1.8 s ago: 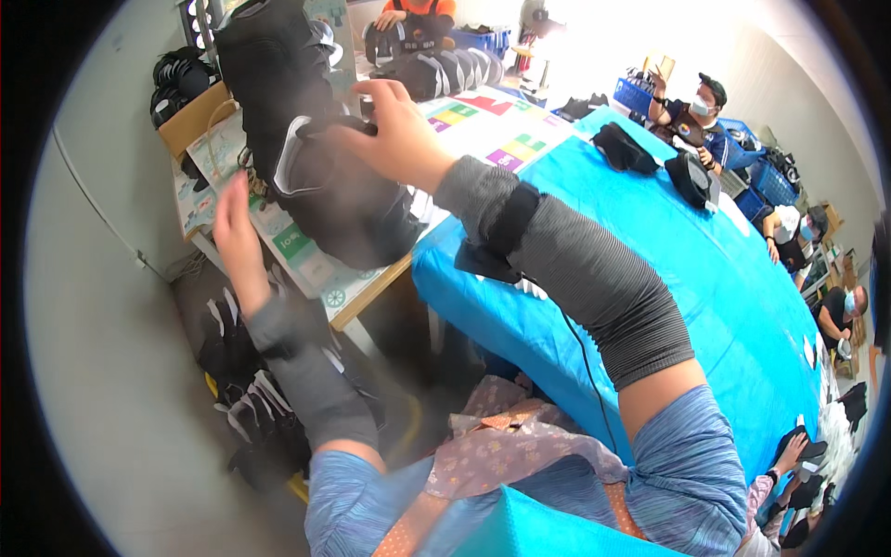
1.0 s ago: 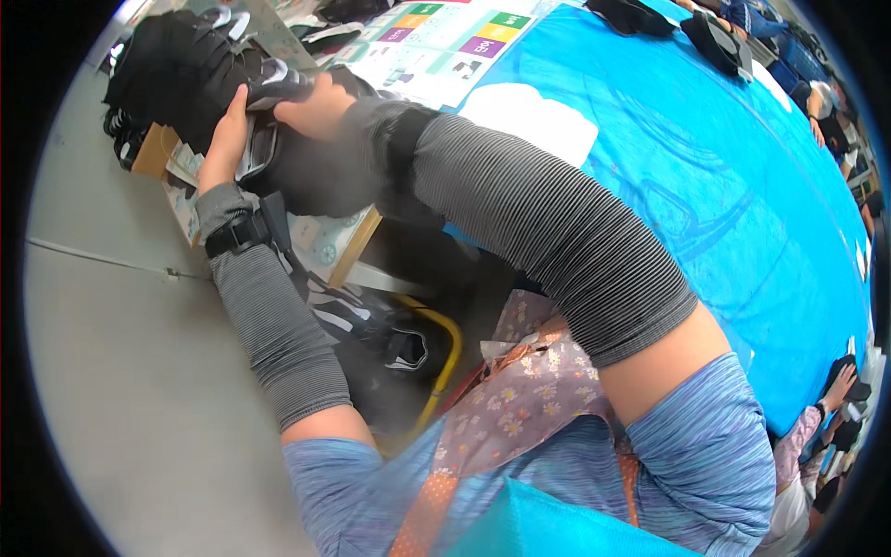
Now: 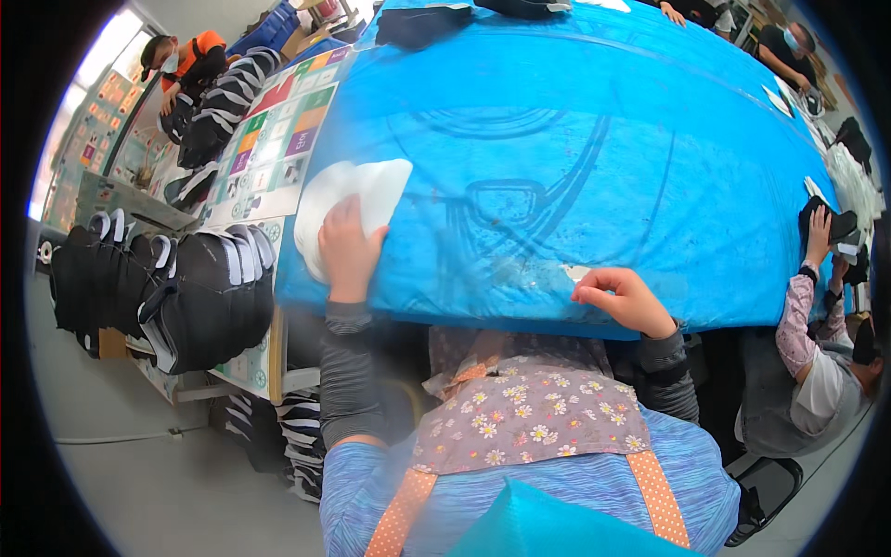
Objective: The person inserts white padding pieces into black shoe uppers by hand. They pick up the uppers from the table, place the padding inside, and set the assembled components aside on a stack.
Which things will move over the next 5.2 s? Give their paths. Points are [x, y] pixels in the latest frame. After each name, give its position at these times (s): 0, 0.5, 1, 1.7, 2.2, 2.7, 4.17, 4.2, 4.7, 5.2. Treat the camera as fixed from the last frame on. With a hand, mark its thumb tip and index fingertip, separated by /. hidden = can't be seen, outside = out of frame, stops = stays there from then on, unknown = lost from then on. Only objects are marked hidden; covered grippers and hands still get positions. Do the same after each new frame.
white padding piece: [381, 198] [445, 196] [555, 143] [531, 186] [526, 185] [638, 107] [411, 135] [402, 137] [400, 147] [444, 75]
black shoe upper with white trim: [422, 25] [422, 25] [422, 25] [422, 25] [414, 32] [515, 150] [524, 208] stops
left hand: [384, 227]/[356, 196] [403, 213]/[406, 198] [447, 110]/[465, 116] [405, 47]/[402, 45] [401, 57]/[407, 53] [448, 193]/[457, 190] [453, 138]/[424, 116] [437, 135]/[410, 116] [401, 144]/[395, 132] [364, 155]/[372, 133]
right hand: [581, 292]/[579, 299] [577, 270]/[574, 233] [603, 162]/[596, 159] [565, 195]/[571, 196] [562, 193]/[567, 188] [686, 151]/[674, 145] [584, 176]/[573, 182] [584, 174]/[573, 181] [517, 79]/[517, 87] [473, 59]/[481, 61]

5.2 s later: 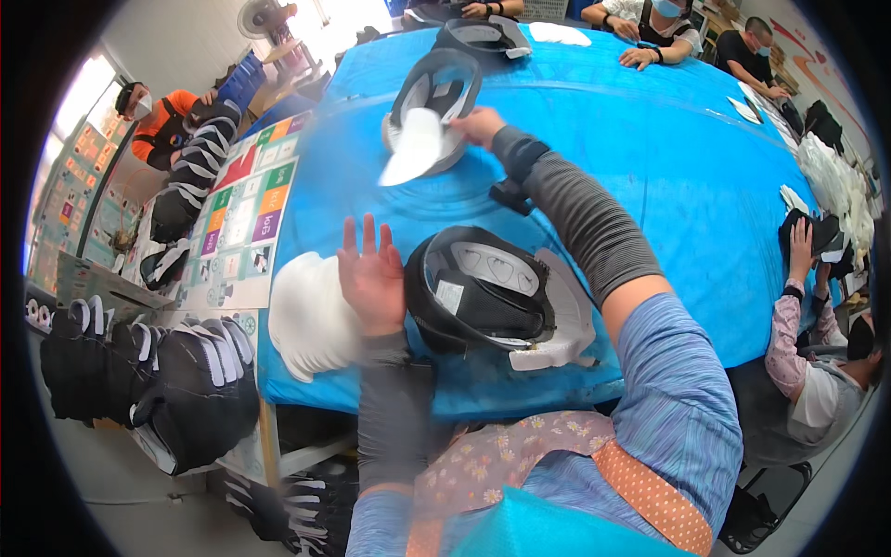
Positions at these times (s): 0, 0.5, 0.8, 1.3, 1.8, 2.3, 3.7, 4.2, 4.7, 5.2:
white padding piece: [414, 148] [522, 179] [522, 179] [514, 180] [620, 235] [585, 279] [532, 300] [488, 315] [479, 314] [457, 322]
black shoe upper with white trim: [490, 297] [490, 297] [490, 297] [490, 297] [501, 296] [540, 372] [532, 374] [533, 371] [531, 373] [519, 373]
black shoe upper with grey lining: [434, 100] [634, 52] [705, 86] [705, 86] [705, 86] [705, 86] hidden hidden hidden hidden
left hand: [336, 248]/[343, 219] [354, 241]/[369, 227] [352, 239]/[367, 225] [352, 242]/[365, 230] [444, 277]/[429, 240] [494, 395]/[482, 289] [465, 314]/[454, 270] [471, 327]/[466, 285] [469, 334]/[463, 288] [440, 317]/[447, 293]
right hand: [444, 120]/[452, 121] [646, 57]/[646, 62] [602, 99]/[601, 102] [539, 157]/[538, 155] [667, 238]/[651, 234] [652, 284]/[630, 278] [545, 347]/[568, 301] [502, 368]/[536, 321] [488, 372]/[527, 322] [475, 380]/[510, 327]

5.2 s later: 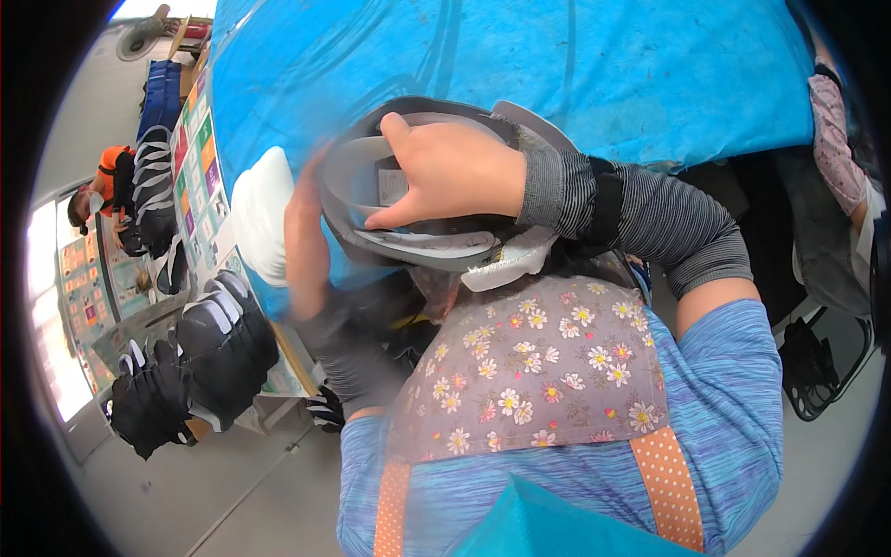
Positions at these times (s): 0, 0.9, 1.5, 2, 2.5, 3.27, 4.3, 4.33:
black shoe upper with white trim: [443, 195] [429, 203] [422, 204] [419, 204] [420, 210] [419, 210] [429, 200] [428, 202]
left hand: [305, 178]/[326, 147] [336, 169]/[328, 149] [304, 146]/[323, 137] [296, 150]/[318, 148] [336, 166]/[325, 165] [347, 159]/[321, 156] [290, 189]/[322, 147] [293, 189]/[321, 147]
right hand: [380, 225]/[410, 145] [369, 231]/[383, 157] [367, 219]/[386, 152] [363, 227]/[382, 161] [364, 229]/[378, 151] [365, 231]/[389, 158] [376, 230]/[374, 219] [375, 232]/[375, 221]

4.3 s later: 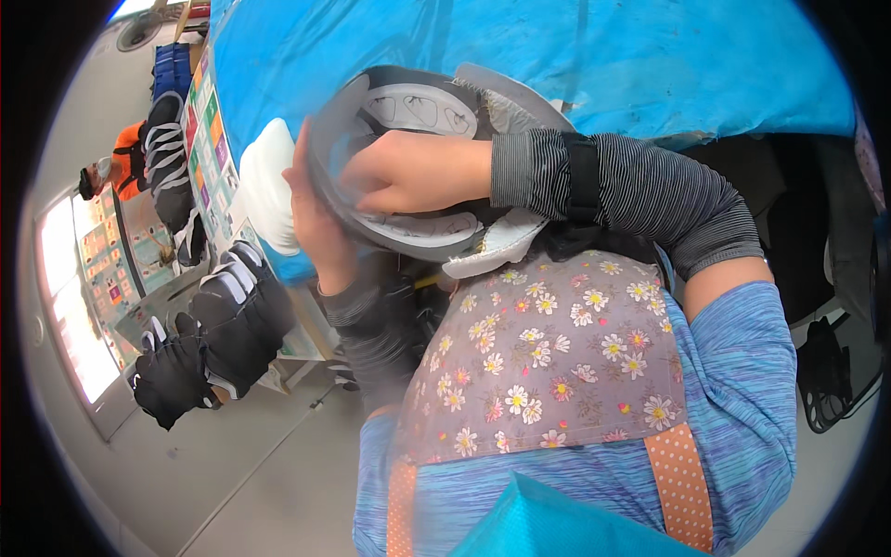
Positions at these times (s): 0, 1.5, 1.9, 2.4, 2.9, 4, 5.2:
black shoe upper with white trim: [429, 170] [412, 188] [419, 193] [419, 198] [422, 196] [426, 190] [408, 172]
left hand: [277, 173]/[309, 123] [320, 184]/[300, 134] [324, 130]/[313, 113] [321, 136]/[319, 115] [339, 114]/[337, 101] [341, 95]/[335, 83] [320, 112]/[311, 85]
right hand: [364, 209]/[366, 195] [383, 99]/[354, 70] [388, 128]/[360, 98] [385, 143]/[369, 106] [385, 135]/[371, 100] [369, 90]/[363, 80] [378, 57]/[376, 58]

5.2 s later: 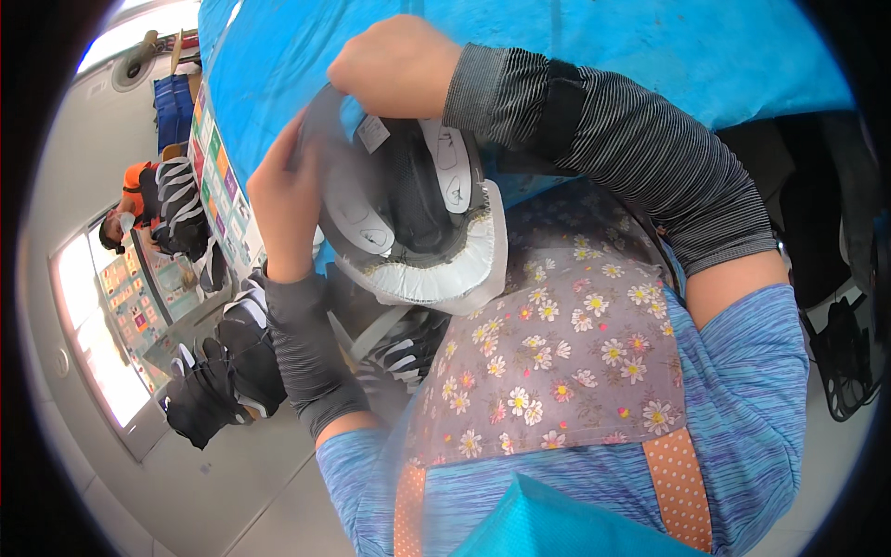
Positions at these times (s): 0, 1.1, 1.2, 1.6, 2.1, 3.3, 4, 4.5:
black shoe upper with white trim: [406, 192] [411, 188] [409, 189] [411, 192] [412, 190] [422, 175] stops
left hand: [315, 143]/[303, 118] [317, 132]/[305, 130] [313, 146]/[298, 147] [318, 152]/[296, 157] [318, 161]/[270, 144] [335, 152]/[312, 137] stops
right hand: [363, 84]/[362, 85] [374, 86]/[371, 84] [371, 89]/[369, 87] [373, 90]/[372, 87] [344, 87]/[334, 81] [401, 65]/[405, 50] [422, 63]/[427, 53] [443, 64]/[446, 53]

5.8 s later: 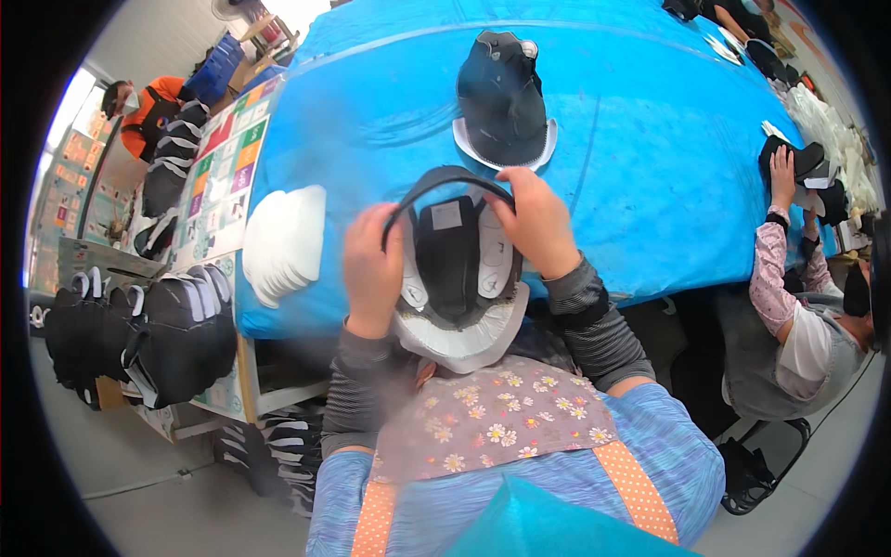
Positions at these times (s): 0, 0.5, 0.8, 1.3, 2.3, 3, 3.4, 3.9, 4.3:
black shoe upper with white trim: [454, 265] [457, 242] [456, 219] [417, 227] [312, 250] [211, 328] [81, 330] [124, 360] [108, 362]
left hand: [398, 222]/[392, 207] [434, 182]/[420, 197] [454, 195]/[440, 203] [363, 177]/[366, 161] [273, 260]/[246, 247] [200, 352]/[171, 354] [165, 367]/[139, 412] [182, 351]/[160, 371] [108, 402]/[105, 391]
right hand: [492, 196]/[507, 192] [474, 173]/[489, 192] [450, 185]/[467, 196] [525, 123]/[485, 142] [353, 279]/[342, 121] [189, 266]/[195, 238] unknown

